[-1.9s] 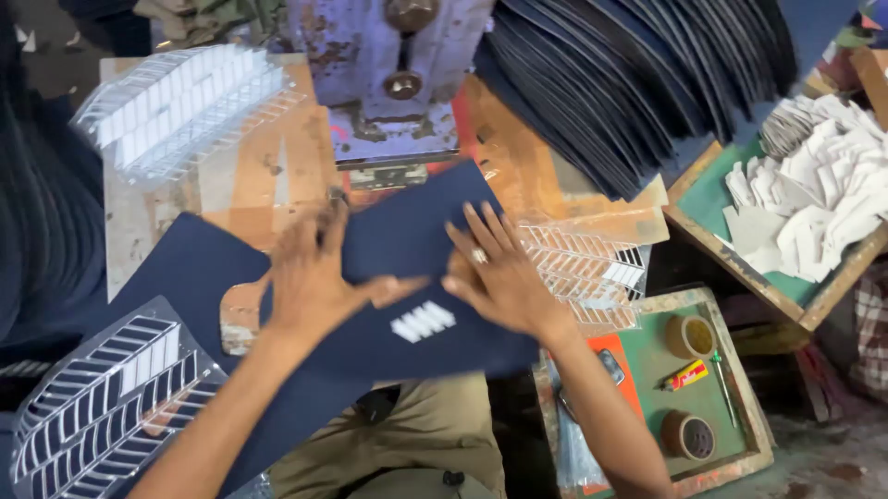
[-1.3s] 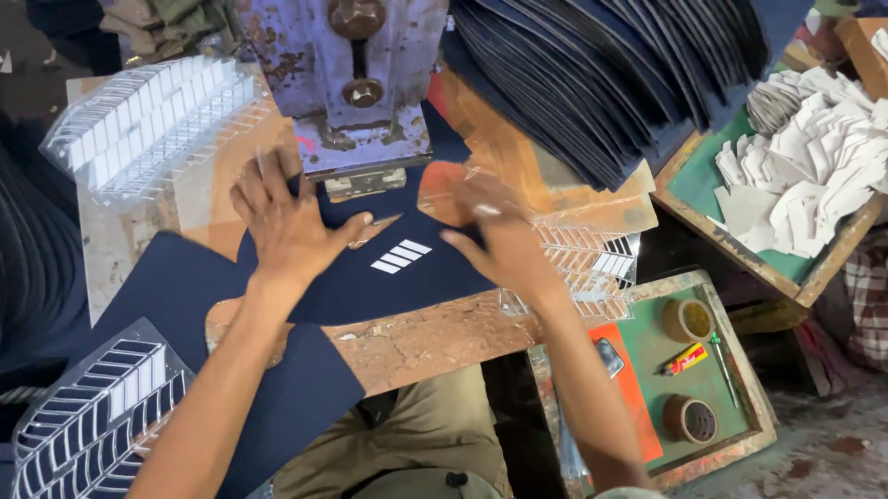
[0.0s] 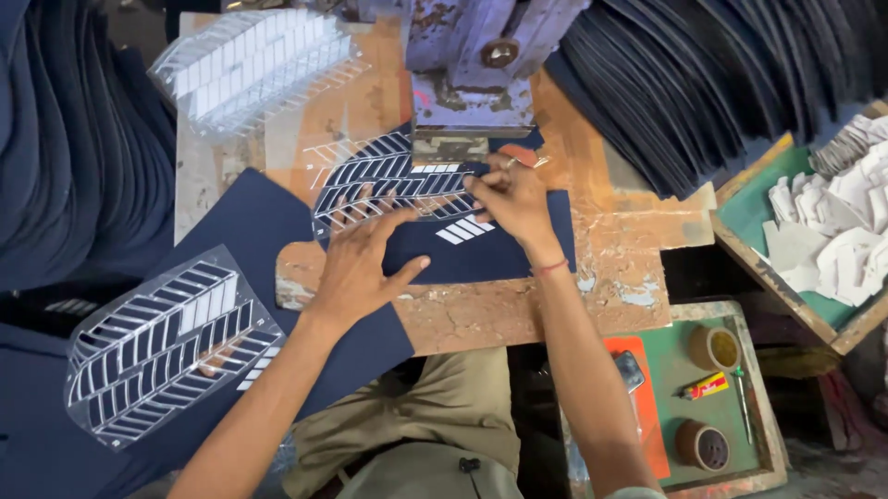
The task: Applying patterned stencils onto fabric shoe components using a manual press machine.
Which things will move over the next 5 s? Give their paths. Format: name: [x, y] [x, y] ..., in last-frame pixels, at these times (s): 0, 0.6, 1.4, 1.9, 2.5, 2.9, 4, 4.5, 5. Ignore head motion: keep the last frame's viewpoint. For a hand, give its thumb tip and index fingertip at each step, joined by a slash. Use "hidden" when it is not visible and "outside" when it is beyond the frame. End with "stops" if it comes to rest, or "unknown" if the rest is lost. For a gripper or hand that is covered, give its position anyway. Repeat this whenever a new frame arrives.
navy fabric shoe upper: [236, 333] [236, 333] [223, 344] [277, 341] [258, 350] outside outside stops
navy fabric shoe upper: [437, 229] [437, 229] [437, 229] [437, 229] [437, 229] [437, 229] [426, 218] [247, 309] [240, 314]
clear sheet with white stripes: [173, 347] [173, 347] [172, 355] [217, 383] hidden hidden hidden hidden hidden
clear sheet with white stripes: [395, 187] [395, 188] [373, 183] [373, 183] [373, 183] [373, 183] [375, 213] [151, 348] [164, 344]
left hand: [424, 262]/[409, 211] [418, 259]/[400, 202] [224, 282]/[183, 222] [218, 334]/[188, 284] [222, 349]/[137, 309] outside [383, 199]/[338, 140] [285, 285]/[231, 214] [447, 276]/[399, 197]
right hand: [471, 179]/[479, 164] [474, 182]/[478, 165] [492, 252]/[496, 236] [230, 306]/[213, 273] [401, 403]/[393, 381] [526, 257]/[529, 252] unknown

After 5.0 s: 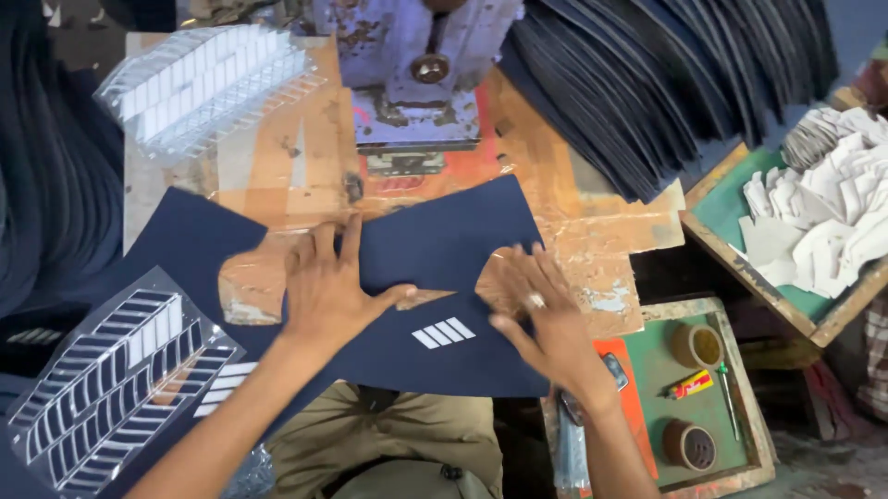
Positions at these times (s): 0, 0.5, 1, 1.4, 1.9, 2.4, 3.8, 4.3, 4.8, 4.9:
navy fabric shoe upper: [423, 291] [404, 233] [393, 220] stops
clear sheet with white stripes: [208, 86] [208, 86] [208, 86] [203, 81] [207, 72] [204, 192] [455, 175] stops
left hand: [411, 294]/[359, 215] [399, 208]/[334, 147] [168, 115]/[105, 111] [169, 114]/[84, 94] [160, 106]/[72, 37] [103, 229]/[88, 212] [395, 251]/[371, 196] stops
right hand: [492, 323]/[498, 283] [455, 214]/[469, 165] [523, 292]/[533, 265] [523, 286]/[534, 270] [525, 282]/[535, 268] [513, 302]/[540, 269] [509, 161]/[513, 147] stops

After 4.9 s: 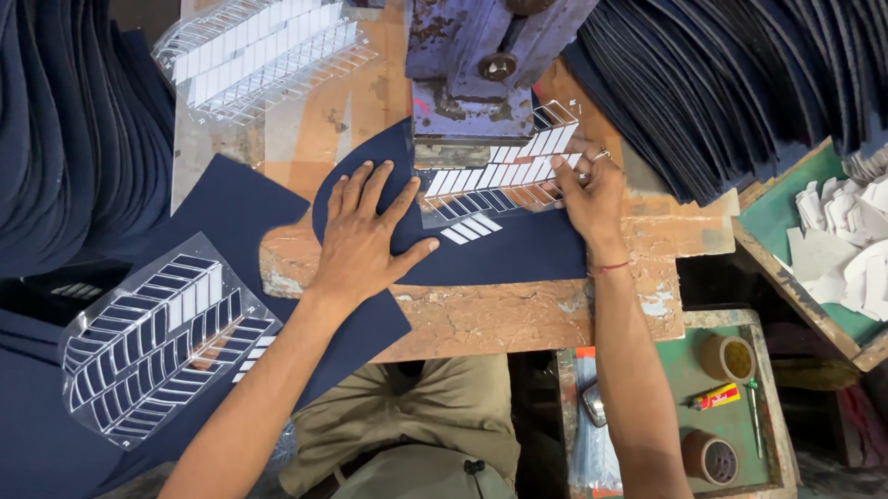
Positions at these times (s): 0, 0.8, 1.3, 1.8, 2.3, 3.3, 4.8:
navy fabric shoe upper: [222, 319] [238, 350] [262, 344] [255, 353] outside [31, 401] [31, 401]
navy fabric shoe upper: [437, 215] [437, 215] [437, 215] [437, 215] [437, 215] [437, 215] [263, 314]
clear sheet with white stripes: [169, 340] [205, 369] [221, 384] hidden hidden hidden hidden
clear sheet with white stripes: [499, 169] [474, 165] [474, 165] [474, 165] [474, 165] [474, 165] [272, 287]
clear sheet with white stripes: [264, 55] [264, 55] [264, 55] [264, 55] [264, 55] [235, 38] [646, 288]
left hand: [436, 246]/[414, 182] [194, 328]/[152, 285] [182, 307]/[202, 300] [218, 343]/[136, 322] outside [189, 63]/[176, 54] [228, 309]/[156, 251]
right hand: [555, 158]/[562, 144] [548, 252]/[554, 236] [231, 315]/[232, 307] [422, 387]/[405, 368] [530, 249]/[534, 245] [537, 274]/[541, 264] unknown

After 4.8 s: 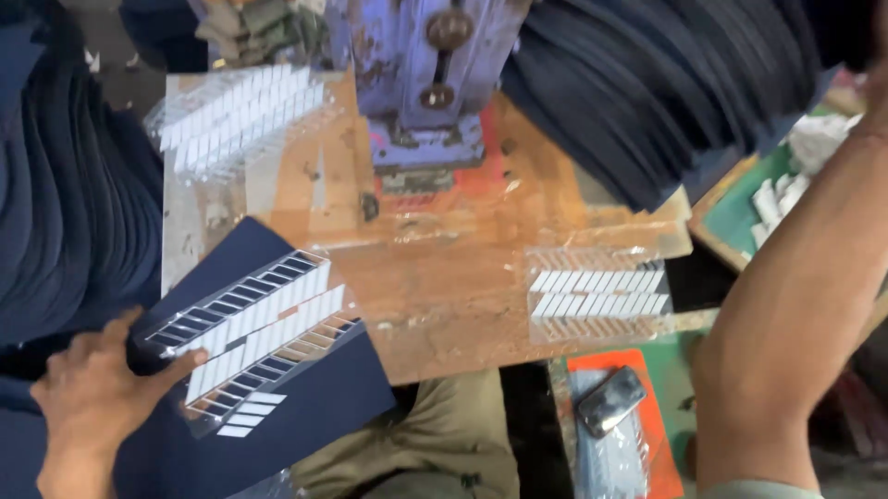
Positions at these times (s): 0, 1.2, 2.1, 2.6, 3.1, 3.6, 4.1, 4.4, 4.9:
navy fabric shoe upper: [243, 360] [220, 368] [220, 368] [220, 368] [220, 368] [220, 368] [243, 379] [263, 428] [353, 335]
clear sheet with white stripes: [250, 333] [222, 345] [222, 345] [222, 345] [222, 345] [222, 345] [243, 344] [277, 413] [378, 349]
clear sheet with white stripes: [599, 294] [599, 294] [438, 259] [463, 194] [463, 195] [463, 192] [454, 193] stops
left hand: [207, 359]/[134, 310] [406, 219]/[346, 161] [395, 280]/[383, 224] [406, 271]/[387, 223] [404, 271]/[385, 218] [404, 272]/[386, 220] [185, 355]/[130, 324] [182, 463]/[162, 417] [333, 256]/[343, 263]

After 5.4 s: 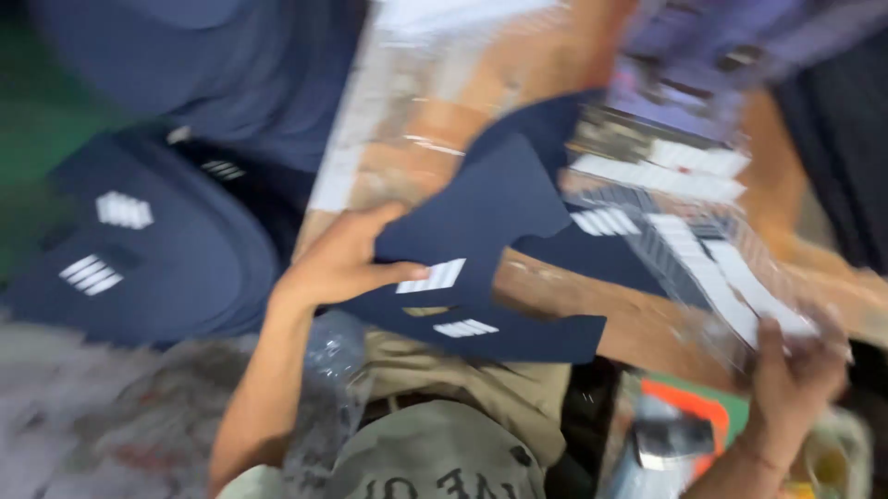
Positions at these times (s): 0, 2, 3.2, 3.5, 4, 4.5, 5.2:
navy fabric shoe upper: [451, 277] [309, 236] stops
navy fabric shoe upper: [576, 194] [370, 235] [360, 236] stops
clear sheet with white stripes: [715, 277] [866, 350] [866, 350] [824, 364] [641, 214] [648, 172] [647, 170]
clear sheet with white stripes: [659, 173] [397, 195] [371, 204] stops
left hand: [408, 272]/[403, 229] [422, 198]/[407, 125] [604, 188]/[579, 106] [564, 225]/[566, 156] [565, 232]/[577, 165] [561, 219]/[557, 151] [559, 218]/[559, 159]
right hand: [778, 329]/[809, 320] outside [691, 244]/[749, 208] [858, 423]/[861, 438] [686, 276]/[710, 251] [676, 193]/[705, 165] [681, 192]/[719, 164]

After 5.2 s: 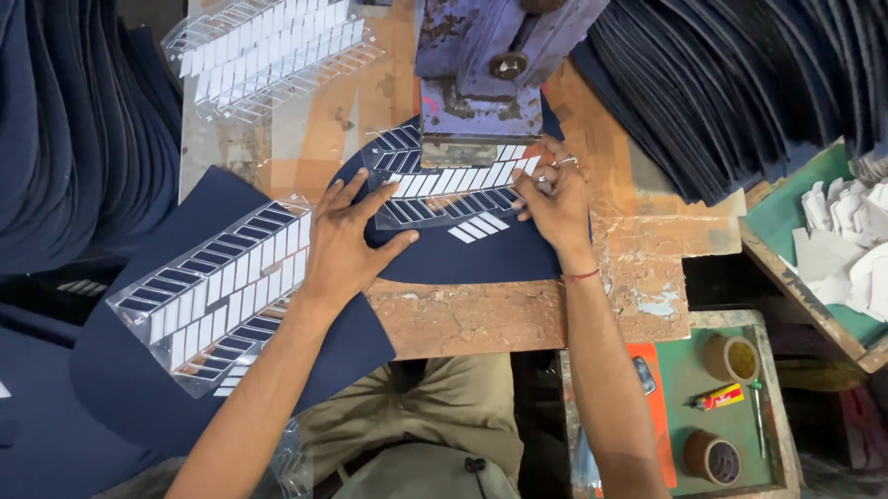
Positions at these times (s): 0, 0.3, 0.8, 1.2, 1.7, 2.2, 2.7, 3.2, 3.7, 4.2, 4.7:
navy fabric shoe upper: [225, 326] [225, 326] [233, 360] [371, 306] [329, 340] outside [83, 376] [83, 376] [83, 376] [83, 376] hidden
navy fabric shoe upper: [451, 215] [451, 215] [451, 215] [451, 215] [451, 215] [451, 215] [446, 200] [445, 216] [259, 313] [257, 305] [257, 305]
navy fabric shoe upper: hidden hidden hidden hidden hidden hidden hidden hidden hidden [485, 283] [460, 213]
clear sheet with white stripes: [451, 180] [454, 179] [447, 174] [447, 174] [447, 174] [447, 174] [452, 171] [434, 187] [226, 281] [226, 301] [226, 301]
clear sheet with white stripes: [219, 294] [219, 294] [253, 339] [389, 283] [538, 216] [579, 219] [613, 263] [659, 282] stops
left hand: [416, 237]/[394, 185] [398, 247]/[379, 186] [180, 394]/[169, 336] [349, 212]/[357, 230] [305, 320]/[294, 264] outside [429, 174]/[365, 89] [404, 188]/[364, 138] [273, 275]/[214, 196] [456, 263]/[416, 188] [413, 145]/[390, 124]
right hand: [516, 175]/[538, 140] [522, 179]/[547, 143] [496, 330]/[527, 252] [460, 279]/[469, 287] [590, 238]/[602, 237] [579, 226]/[591, 223] [667, 276]/[677, 276] unknown

